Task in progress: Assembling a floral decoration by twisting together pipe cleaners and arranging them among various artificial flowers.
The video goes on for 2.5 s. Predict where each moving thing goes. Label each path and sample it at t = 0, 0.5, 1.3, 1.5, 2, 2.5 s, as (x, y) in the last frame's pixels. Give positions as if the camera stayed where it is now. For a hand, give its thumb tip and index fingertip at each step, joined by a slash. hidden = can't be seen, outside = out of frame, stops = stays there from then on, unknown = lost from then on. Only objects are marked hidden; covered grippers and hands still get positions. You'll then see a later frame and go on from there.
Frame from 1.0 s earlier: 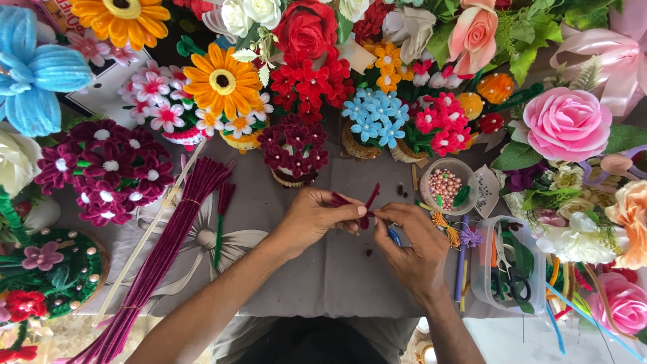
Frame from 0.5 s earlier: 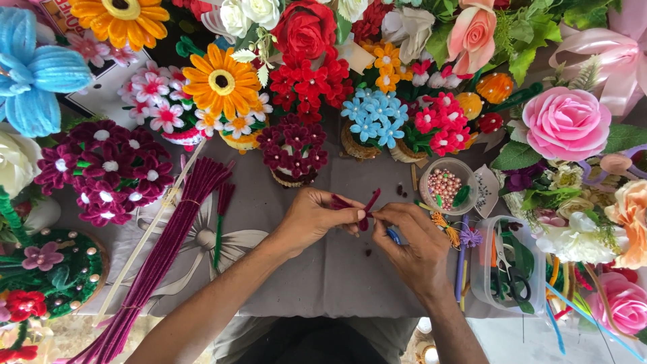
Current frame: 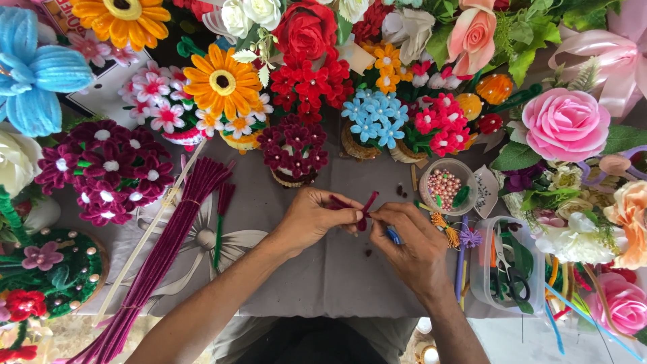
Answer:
blue-handled snips: (392, 236) (396, 248) (402, 269) (405, 273) (401, 259) (401, 259)
left hand: (363, 217)/(362, 207) (357, 219)/(361, 217) (360, 224)/(363, 219) (360, 225)/(363, 220) (366, 227)/(366, 216) (362, 225)/(363, 212)
right hand: (373, 215)/(370, 214) (367, 221)/(366, 216) (372, 233)/(364, 226) (369, 230)/(366, 225) (367, 225)/(370, 228) (371, 225)/(372, 231)

